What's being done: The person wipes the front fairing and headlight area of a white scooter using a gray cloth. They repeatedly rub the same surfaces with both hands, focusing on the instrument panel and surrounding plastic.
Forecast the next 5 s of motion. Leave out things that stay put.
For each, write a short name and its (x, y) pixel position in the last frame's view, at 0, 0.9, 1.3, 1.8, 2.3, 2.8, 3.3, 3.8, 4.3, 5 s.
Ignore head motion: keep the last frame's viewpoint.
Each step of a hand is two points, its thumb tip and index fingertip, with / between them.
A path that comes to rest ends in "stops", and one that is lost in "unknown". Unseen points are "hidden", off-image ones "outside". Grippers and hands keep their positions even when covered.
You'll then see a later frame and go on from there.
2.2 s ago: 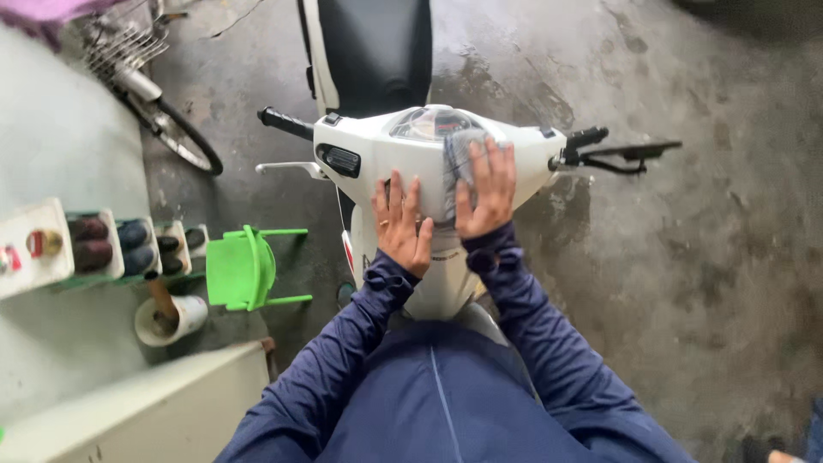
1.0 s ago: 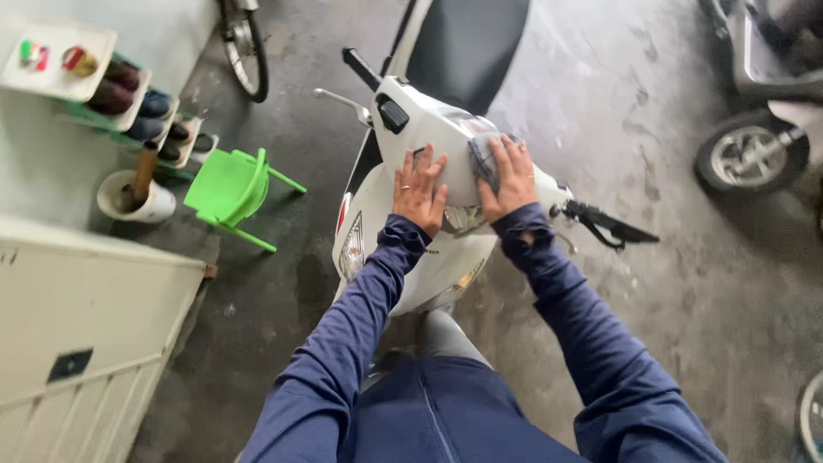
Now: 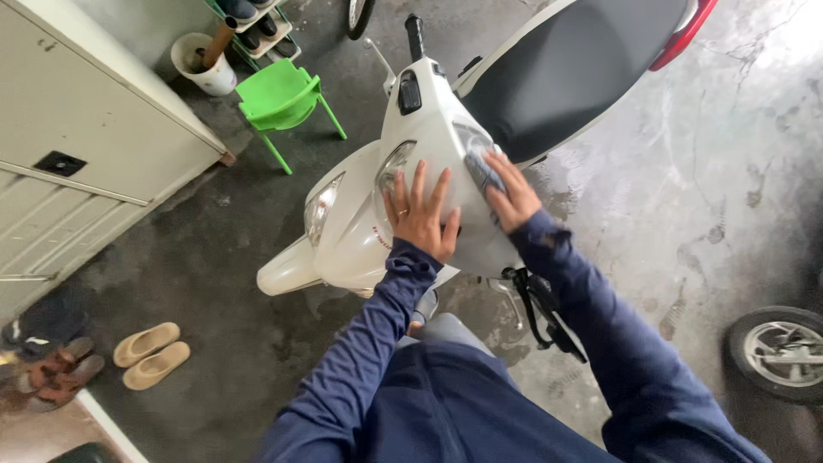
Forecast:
gray cloth: (484, 167) (486, 155) (481, 153) (486, 163) (485, 171) (480, 168) (483, 183) (446, 214) (475, 207) (441, 192)
left hand: (458, 213)/(449, 172) (458, 203)/(452, 168) (460, 201)/(450, 167) (457, 201)/(446, 168) (457, 201)/(447, 169) (451, 204)/(444, 170) (424, 194)/(435, 163) (417, 197)/(438, 167) (425, 189)/(455, 166) (413, 186)/(447, 163)
right hand: (487, 187)/(484, 157) (488, 170)/(482, 138) (481, 167)/(477, 134) (488, 188)/(485, 156) (484, 194)/(480, 160) (475, 197)/(478, 156) (462, 197)/(473, 162) (413, 220)/(434, 188) (435, 209)/(468, 183) (424, 184)/(461, 183)

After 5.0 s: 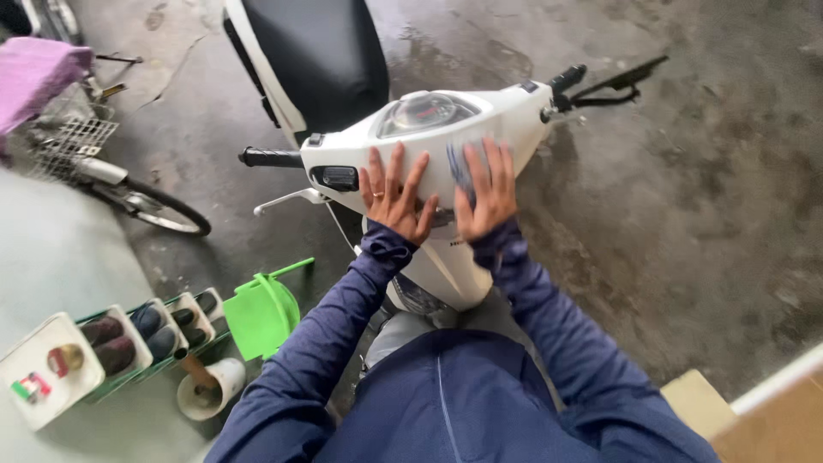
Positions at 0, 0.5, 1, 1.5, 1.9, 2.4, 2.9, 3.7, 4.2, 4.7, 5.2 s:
gray cloth: (468, 170) (478, 143) (476, 193) (474, 236) (480, 226) (473, 187) (504, 119) (499, 181) (484, 123) (464, 183) (470, 130)
right hand: (453, 185)/(466, 146) (459, 172)/(468, 130) (453, 213)/(460, 176) (450, 261)/(459, 225) (452, 257)/(465, 212) (457, 207)/(455, 166) (492, 139)/(500, 106) (494, 187)/(513, 162) (466, 143)/(471, 105) (450, 210)/(443, 167) (451, 158)/(451, 120)

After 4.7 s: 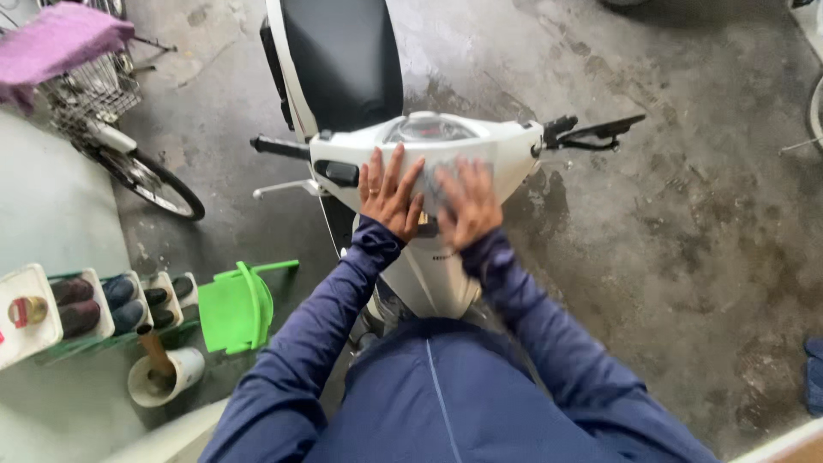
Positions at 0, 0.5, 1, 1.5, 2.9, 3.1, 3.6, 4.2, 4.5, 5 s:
gray cloth: (451, 188) (464, 142) (455, 148) (462, 191) (454, 197) (477, 148) (485, 185) (453, 192) (428, 153) (410, 140)
left hand: (424, 195)/(423, 159) (423, 193)/(423, 156) (424, 193)/(423, 158) (423, 193)/(424, 158) (424, 191)/(424, 156) (424, 192)/(424, 155) (423, 192)/(424, 155) (414, 191)/(416, 153) (419, 203)/(421, 159) (441, 175)/(440, 139)
right hand: (435, 211)/(435, 171) (443, 166)/(448, 130) (439, 164)/(440, 130) (450, 210)/(447, 183) (435, 207)/(438, 172) (459, 174)/(469, 139) (478, 191)/(493, 162) (434, 211)/(434, 175) (420, 184)/(424, 145) (461, 183)/(476, 149)

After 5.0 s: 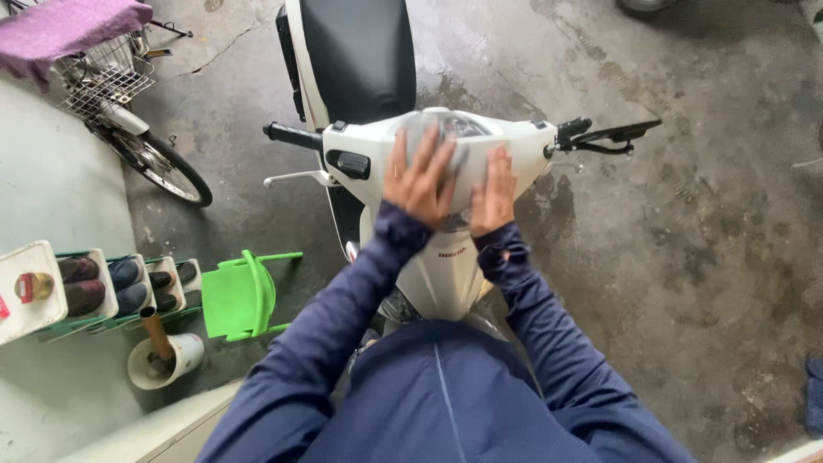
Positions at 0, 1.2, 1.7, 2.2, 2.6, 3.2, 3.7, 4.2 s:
gray cloth: (426, 139) (426, 179) (341, 146) (363, 155) (339, 141) (340, 141) (423, 178) (439, 221)
left hand: (454, 175)/(455, 140) (434, 197)/(439, 169) (360, 163)/(356, 140) (390, 184)/(382, 155) (363, 161)/(356, 140) (367, 162)/(359, 135) (455, 203)/(463, 173) (456, 239)/(462, 212)

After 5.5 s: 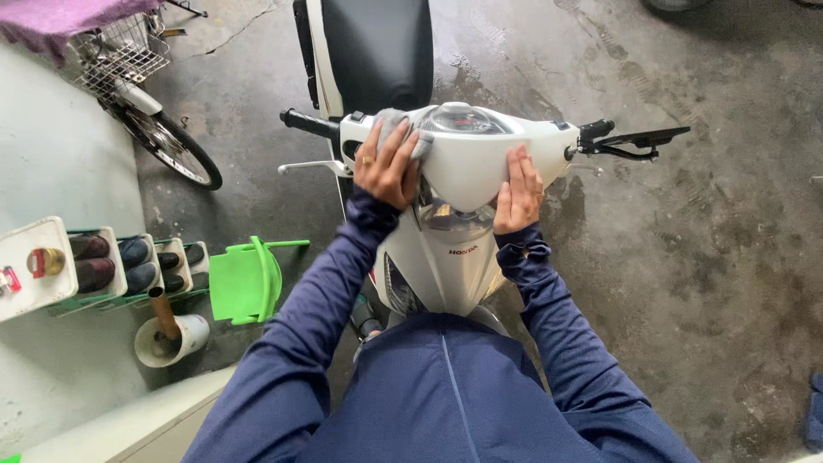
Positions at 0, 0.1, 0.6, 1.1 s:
gray cloth: (400, 134) (401, 164) (355, 125) (355, 128)
left hand: (424, 163)/(426, 133) (421, 173)/(420, 146) (377, 145)/(377, 124) (390, 155)/(385, 136)

